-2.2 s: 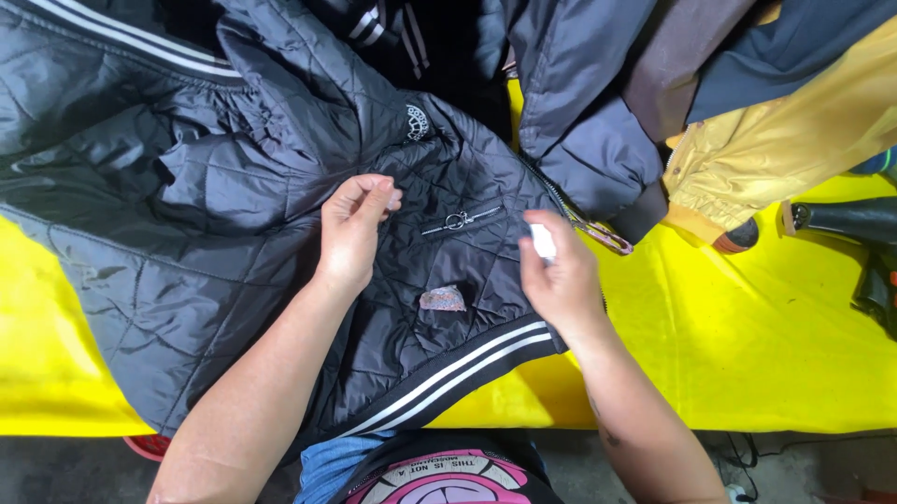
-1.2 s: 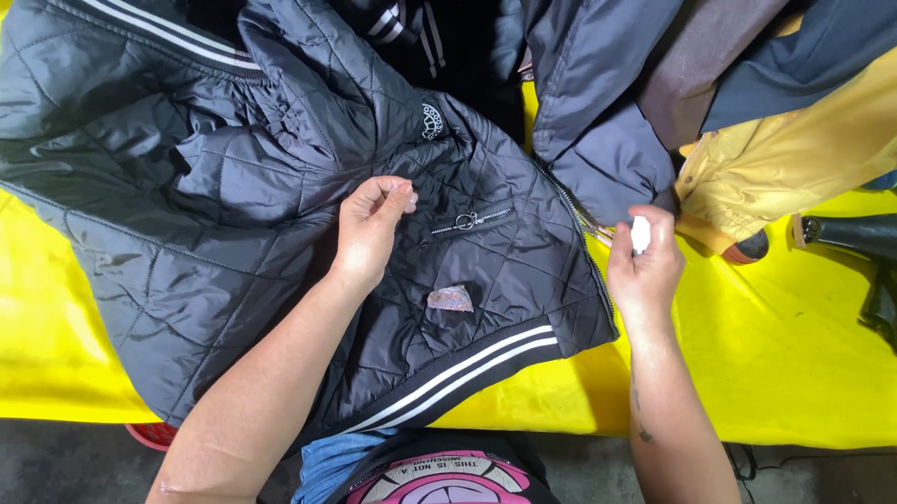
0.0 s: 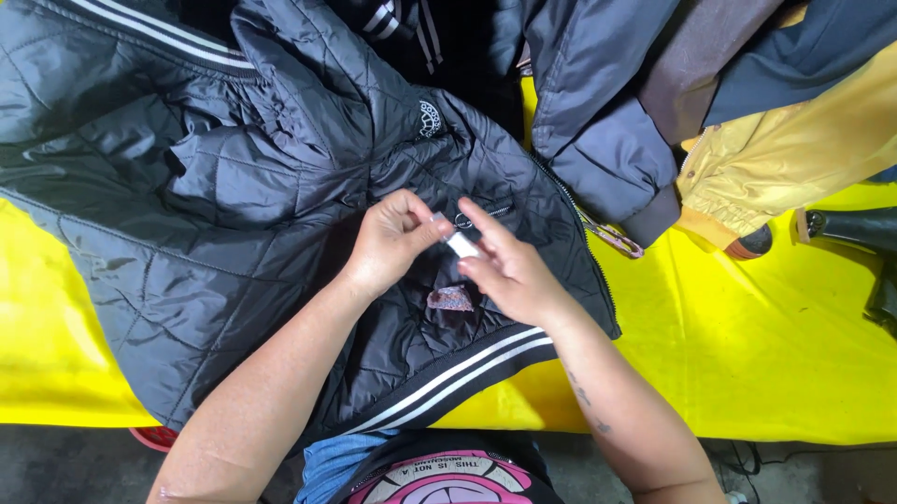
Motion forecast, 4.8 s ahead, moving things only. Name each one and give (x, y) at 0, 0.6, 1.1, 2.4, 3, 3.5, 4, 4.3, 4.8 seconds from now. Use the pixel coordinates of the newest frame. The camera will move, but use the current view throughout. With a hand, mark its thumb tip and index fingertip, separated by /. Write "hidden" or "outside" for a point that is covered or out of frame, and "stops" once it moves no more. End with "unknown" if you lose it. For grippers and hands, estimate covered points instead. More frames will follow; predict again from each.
small white spray bottle: (461, 245) (641, 242) (795, 276) (788, 236) (775, 225) stops
left hand: (447, 221)/(436, 219) (447, 229)/(446, 221) (439, 226)/(443, 229) (442, 231)/(443, 232) (415, 185)/(420, 193) (401, 180)/(410, 190) (377, 166)/(404, 178) (374, 163)/(407, 177) (380, 177)/(402, 176)
right hand: (465, 265)/(465, 203) (637, 236)/(656, 201) (781, 268)/(816, 264) (762, 229)/(815, 227) (460, 308)/(462, 277) (404, 257)/(407, 261) (397, 254)/(396, 251) (414, 312)/(415, 313) (398, 277)/(394, 276)

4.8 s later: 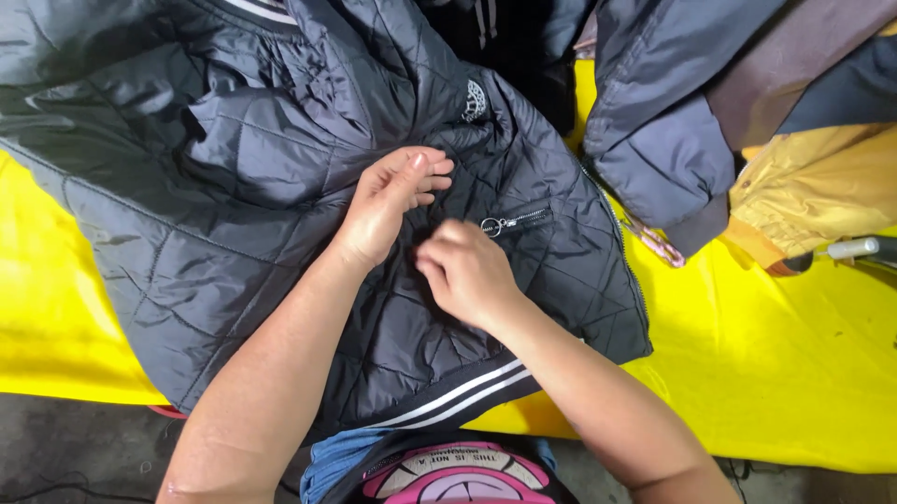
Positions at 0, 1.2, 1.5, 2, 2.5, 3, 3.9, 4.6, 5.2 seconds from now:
small grey-pink sponge piece: hidden (481, 273) (509, 283) (489, 318) (485, 292) (490, 292) (521, 193) (457, 229) (461, 204)
left hand: (419, 155)/(440, 154) (474, 213)/(473, 187) (472, 206)/(471, 179) (473, 198)/(473, 170) (471, 184)/(472, 165) (474, 189)/(473, 165) (451, 248)/(456, 164) (440, 247)/(451, 159) (442, 256)/(446, 143)
right hand: (425, 264)/(419, 261) (463, 279)/(464, 275) (482, 294)/(479, 289) (466, 336)/(466, 332) (465, 302)/(466, 299) (468, 308)/(474, 305) (503, 192)/(506, 187) (451, 226)/(452, 217) (460, 203)/(461, 191)

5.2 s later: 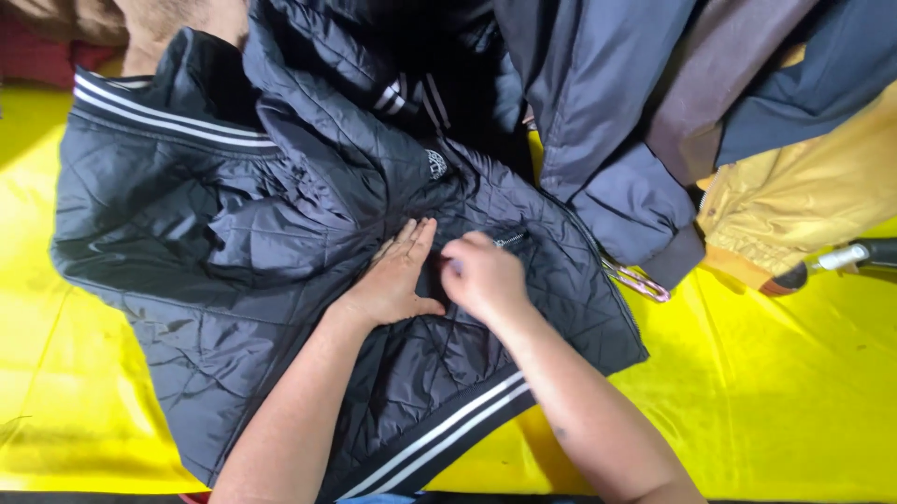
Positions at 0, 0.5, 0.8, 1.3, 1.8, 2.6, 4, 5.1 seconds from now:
small grey-pink sponge piece: (454, 266) (470, 255) (483, 247) (495, 242) (496, 232) (474, 252) (503, 235) (502, 240)
left hand: (442, 313)/(430, 220) (441, 315)/(427, 221) (440, 314)/(429, 224) (443, 313)/(431, 227) (441, 309)/(433, 240) (442, 304)/(432, 241) (440, 292)/(440, 277) (440, 299)/(429, 290)
right hand: (449, 265)/(448, 255) (462, 253)/(467, 251) (468, 248)/(473, 250) (479, 240)/(484, 237) (488, 236)/(490, 230) (465, 252)/(467, 251) (498, 236)/(494, 234) (499, 246)/(499, 242)

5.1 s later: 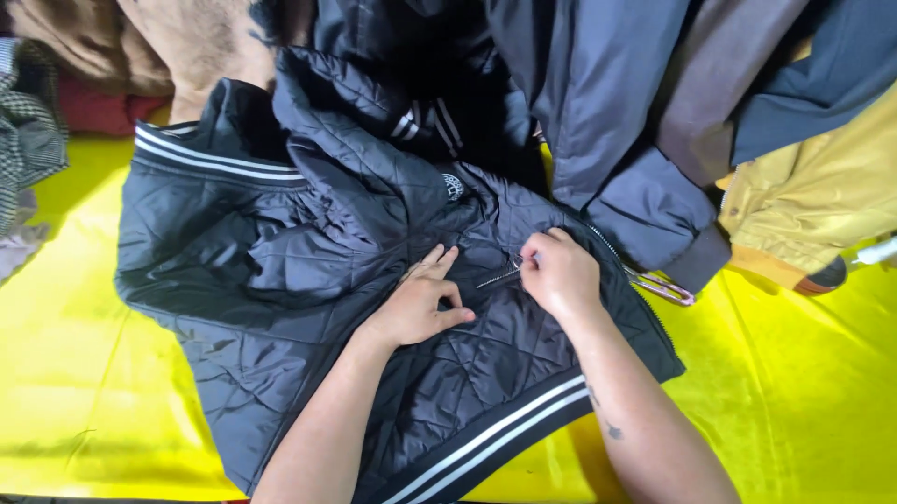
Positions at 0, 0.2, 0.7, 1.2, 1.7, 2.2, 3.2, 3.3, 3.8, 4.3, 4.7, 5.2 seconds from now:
small grey-pink sponge piece: (530, 259) (494, 284) (497, 284) (507, 277) (501, 285) (502, 283) (512, 250) (482, 263) (518, 244) (526, 243) (534, 252) (537, 253)
right hand: (527, 265)/(526, 261) (483, 288)/(482, 285) (490, 288)/(492, 285) (497, 285)/(502, 280) (496, 290)/(499, 284) (492, 284)/(494, 281) (506, 257)/(506, 246) (485, 272)/(480, 264) (511, 254)/(508, 244) (521, 252)/(519, 244) (527, 257)/(526, 252) (527, 261)/(528, 257)

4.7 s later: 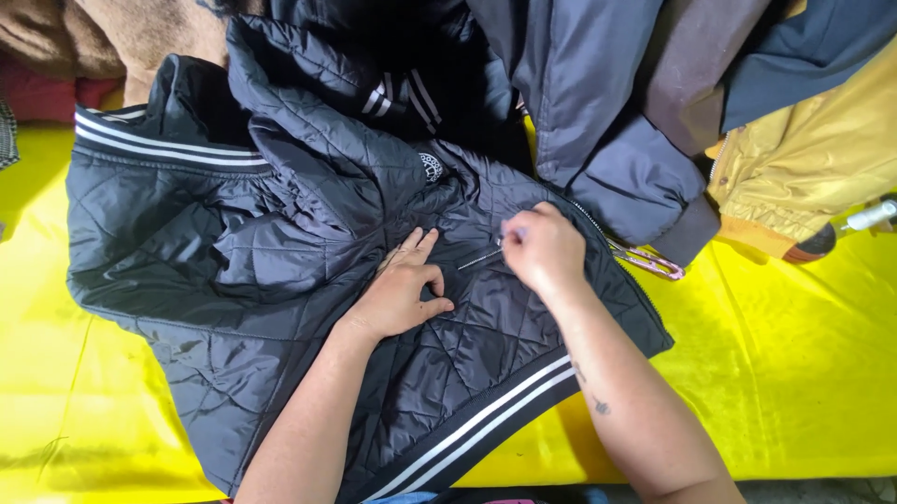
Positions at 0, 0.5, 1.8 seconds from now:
small grey-pink sponge piece: (514, 234) (517, 235) (479, 263)
right hand: (507, 239)/(506, 234) (507, 243)/(508, 239) (474, 266)/(471, 260)

